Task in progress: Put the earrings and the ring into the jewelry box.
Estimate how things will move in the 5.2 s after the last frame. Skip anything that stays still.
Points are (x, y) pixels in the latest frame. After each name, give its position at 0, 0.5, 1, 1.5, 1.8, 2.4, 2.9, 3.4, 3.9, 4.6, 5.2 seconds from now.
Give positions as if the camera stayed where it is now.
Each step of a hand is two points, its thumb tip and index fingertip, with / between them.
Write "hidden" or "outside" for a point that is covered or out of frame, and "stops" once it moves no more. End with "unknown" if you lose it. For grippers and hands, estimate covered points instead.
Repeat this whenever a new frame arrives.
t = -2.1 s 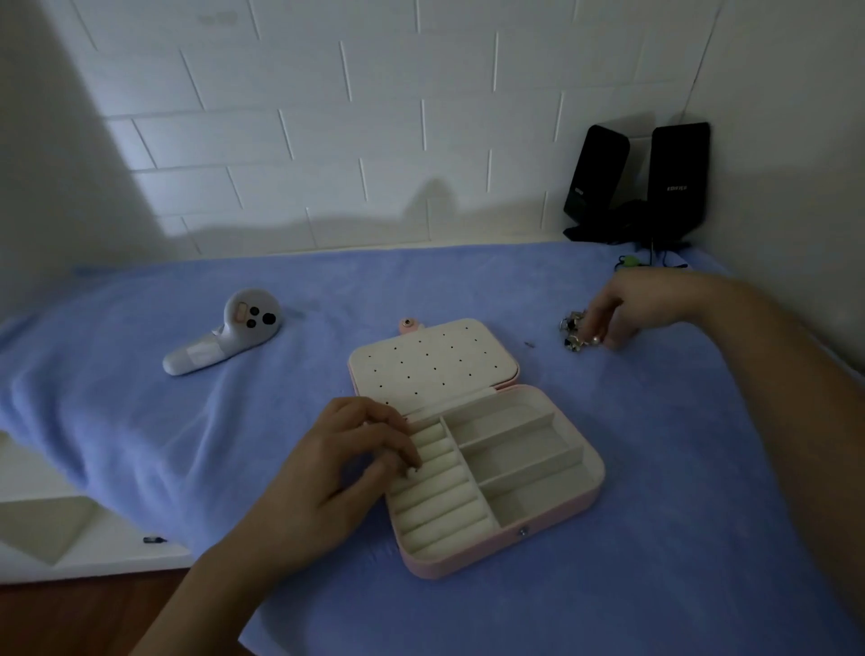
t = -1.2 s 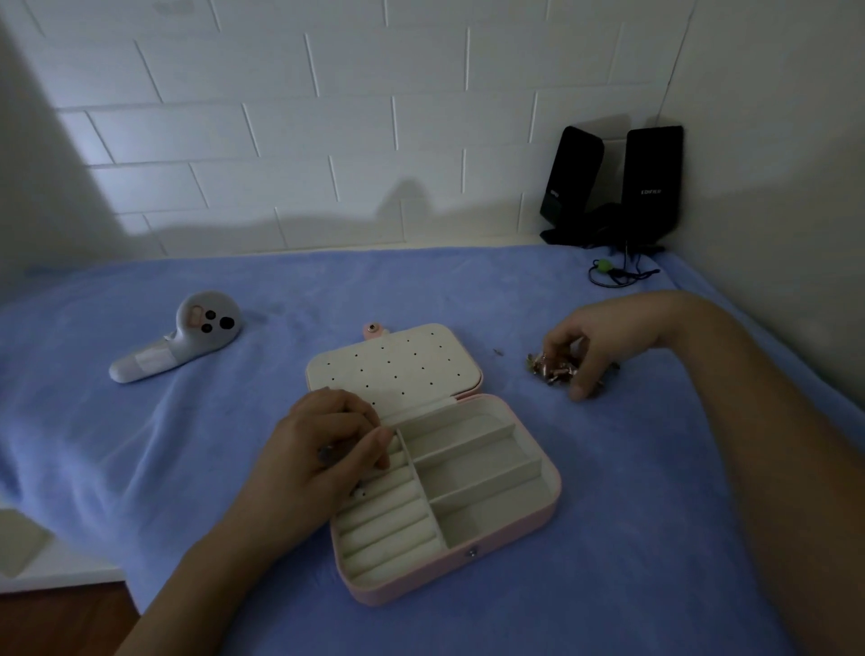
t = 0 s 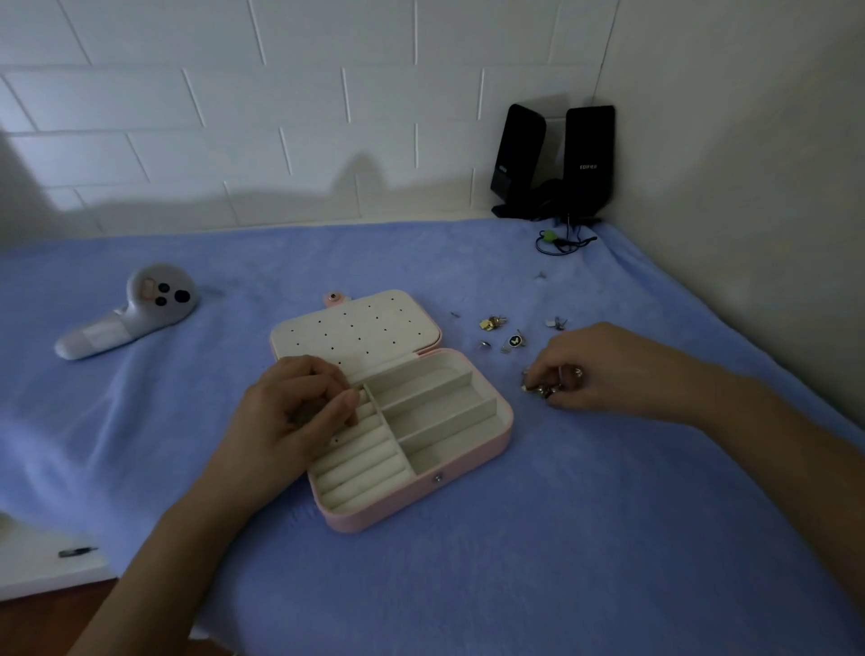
pearl drop earring: hidden (546, 389) (546, 350) (429, 355) (353, 343) (339, 342) (348, 357) (349, 371) hidden hidden hidden
blue stone earring: hidden hidden hidden hidden hidden (328, 429) (328, 429) (328, 437) (341, 443) (289, 404) (303, 414)
left hand: (355, 393)/(357, 410) (350, 398)/(342, 439) (349, 402)/(351, 425) (409, 351)/(417, 324) (349, 328)/(343, 318) (325, 344)/(331, 343) (331, 379)/(331, 379) (344, 445)/(336, 434) (349, 451)/(343, 444) (282, 400)/(290, 421) (287, 417)/(303, 408)
right hand: (547, 402)/(524, 391) (544, 405)/(541, 394) (559, 345)/(532, 357) (431, 332)/(412, 362) (357, 318)/(339, 347) (331, 361)/(325, 329) (354, 357)/(340, 351) (351, 376)/(350, 369) (362, 370)/(359, 368) (363, 375)/(342, 393) (343, 379)/(321, 405)

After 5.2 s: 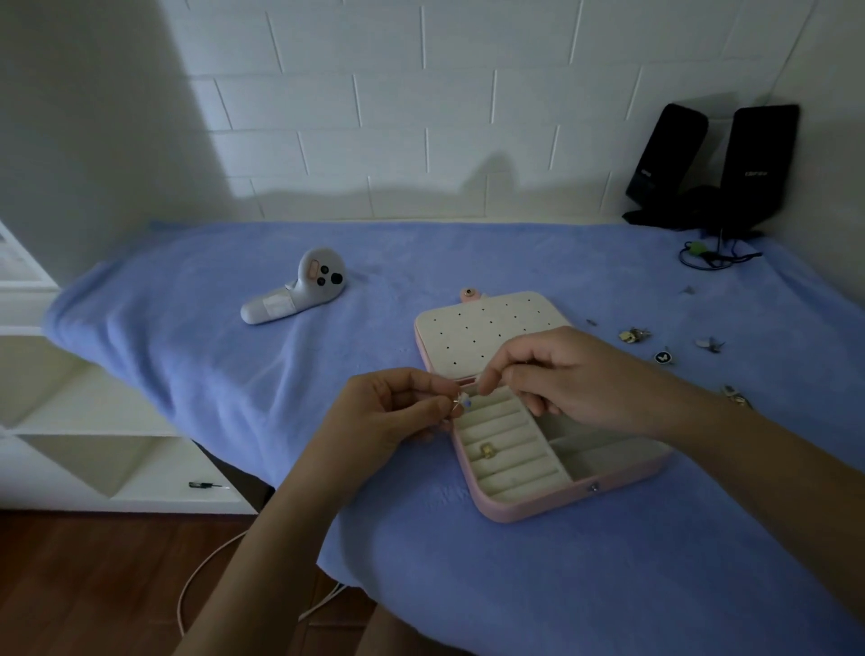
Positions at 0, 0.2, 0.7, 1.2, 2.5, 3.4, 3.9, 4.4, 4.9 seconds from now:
pearl drop earring: hidden (520, 362) (546, 350) (562, 343) (549, 339) hidden hidden hidden hidden
blue stone earring: (464, 400) (463, 377) (488, 369) (513, 366) (492, 360) (464, 383) (447, 394) (458, 402) (467, 405)
left hand: (446, 401)/(459, 395) (454, 386)/(457, 373) (477, 388)/(475, 369) (498, 390)/(487, 361) (481, 374)/(488, 354) (428, 378)/(431, 386) (436, 392)/(448, 391) (451, 400)/(464, 394) (448, 394)/(466, 390)
right hand: (500, 373)/(480, 395) (462, 402)/(466, 386) (476, 390)/(475, 360) (492, 380)/(507, 372) (494, 369)/(504, 365) (467, 380)/(475, 387) (457, 390)/(478, 404) (456, 398)/(460, 385) (467, 413)/(473, 394)

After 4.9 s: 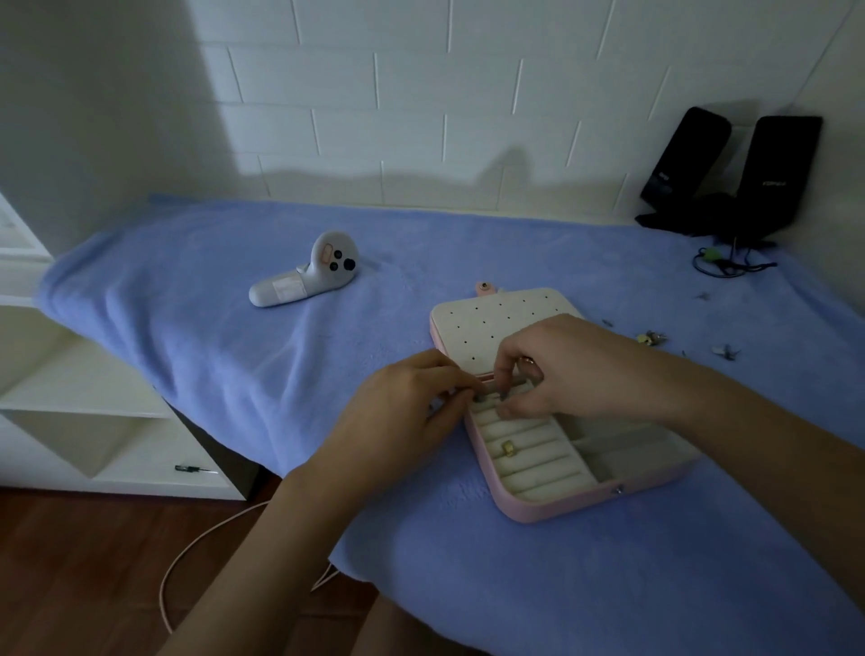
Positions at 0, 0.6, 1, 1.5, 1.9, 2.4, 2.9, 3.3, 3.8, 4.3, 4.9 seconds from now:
pearl drop earring: hidden (525, 366) (545, 369) (519, 379) (513, 363) (514, 349) (514, 335) (506, 384) (493, 400) stops
left hand: (473, 389)/(487, 386) (472, 387)/(489, 387) (481, 391)/(489, 388) (501, 375)/(510, 378) (516, 373)/(515, 376) (503, 375)/(539, 371) (504, 337)/(521, 350) (471, 376)/(482, 364) (473, 396)/(485, 378) (472, 402)/(485, 391) (483, 403)/(501, 387)
right hand: (490, 410)/(495, 391) (484, 408)/(501, 401) (497, 389)/(487, 393) (543, 388)/(546, 372) (526, 388)/(513, 360) (520, 353)/(513, 355) (515, 348)/(510, 331) (501, 389)/(504, 374) (485, 381)/(488, 389) (484, 378)/(510, 390) (482, 381)/(493, 376)

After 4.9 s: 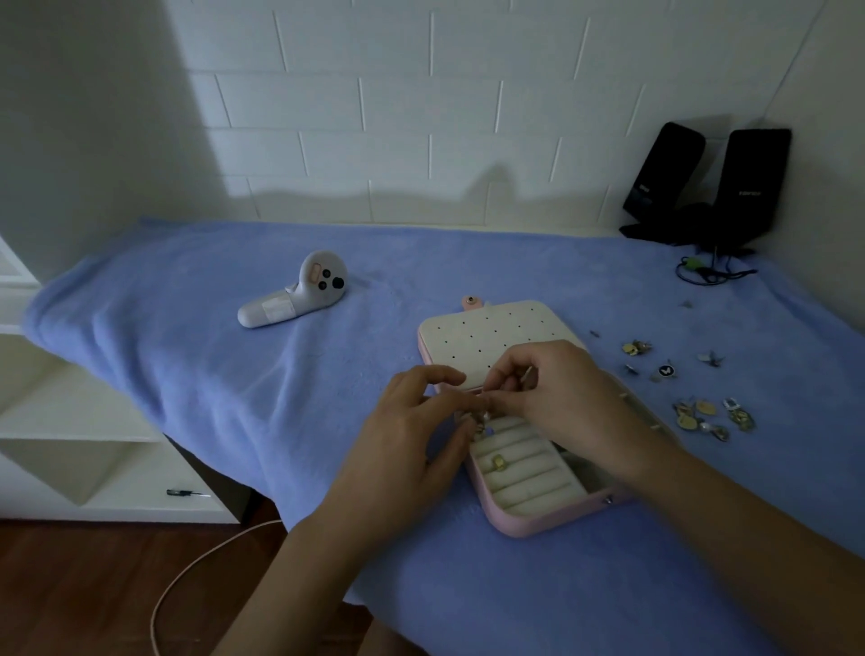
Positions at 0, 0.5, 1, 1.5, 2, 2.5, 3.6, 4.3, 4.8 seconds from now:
pearl drop earring: (707, 426) (709, 425) (712, 425) (761, 398) (638, 358) (514, 392) (505, 418) (497, 410) (502, 409)
left hand: (471, 419)/(490, 402) (491, 417)/(510, 405) (499, 405)/(506, 394) (503, 407)/(504, 406) (496, 401)/(509, 389) (483, 402)/(501, 392) (468, 397)/(483, 386) (470, 396)/(489, 387) (479, 401)/(502, 390)
right hand: (471, 396)/(481, 391) (505, 381)/(501, 384) (700, 457)/(704, 428) (745, 404)/(742, 399) (631, 357)/(617, 355) (512, 388)/(513, 380) (494, 395)/(495, 399) (486, 385)/(491, 390) (495, 379)/(504, 401)

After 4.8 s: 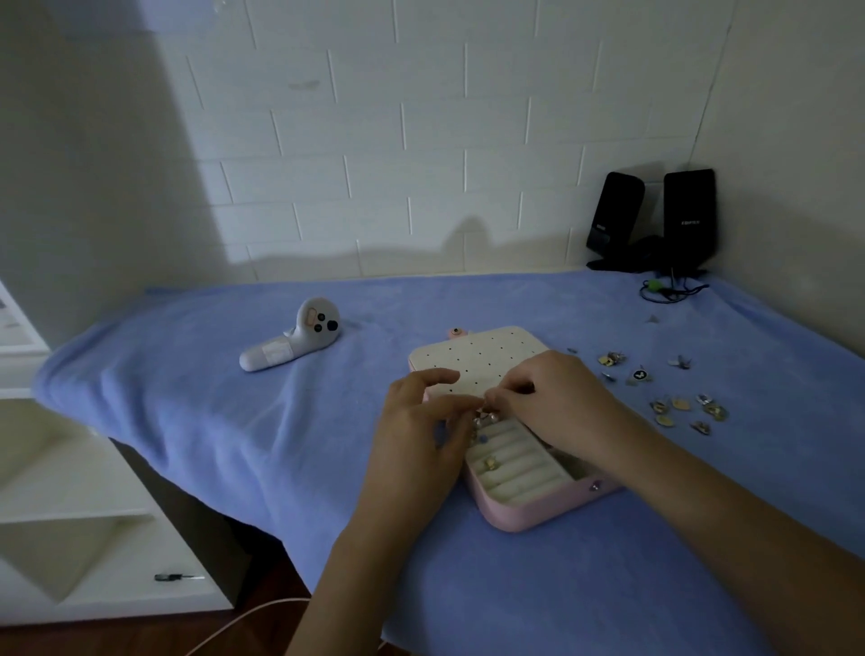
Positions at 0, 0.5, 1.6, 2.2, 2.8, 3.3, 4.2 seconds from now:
gold ring: (489, 463) (489, 463) (549, 376) (515, 394) (483, 411) (487, 408) hidden
left hand: (467, 409)/(487, 397) (471, 412)/(495, 402) (461, 413)/(486, 404) (485, 412)/(512, 409) (474, 413)/(489, 398) (472, 412)/(492, 399) (491, 417)/(509, 396)
right hand: (480, 389)/(491, 411) (512, 436)/(511, 429) (550, 381)/(543, 368) (531, 368)/(506, 357) (489, 406)/(482, 402) (489, 405)/(505, 385) (536, 360)/(537, 368)

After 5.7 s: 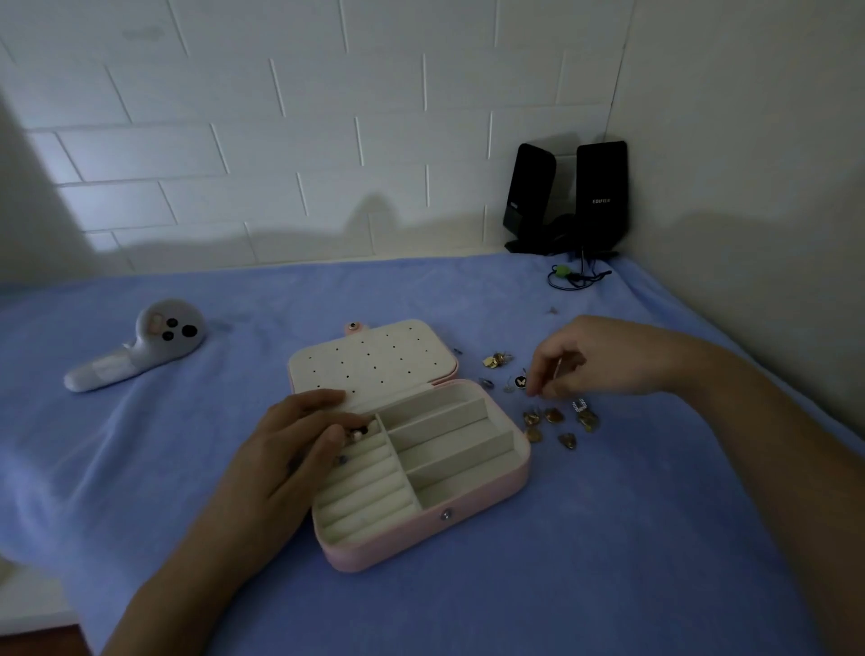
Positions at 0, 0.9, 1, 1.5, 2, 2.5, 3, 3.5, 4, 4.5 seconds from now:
small stud earring: hidden hidden (522, 377) (522, 355) (521, 344) (523, 324) (505, 324) (369, 424) stops
right hand: (541, 398)/(525, 395) (520, 381)/(500, 378) (515, 389)/(499, 386) (520, 364)/(502, 363) (529, 350)/(504, 348) (533, 327)/(522, 329) (506, 328)/(503, 326) (360, 415)/(355, 419) (359, 426)/(353, 431) (360, 416)/(355, 418)

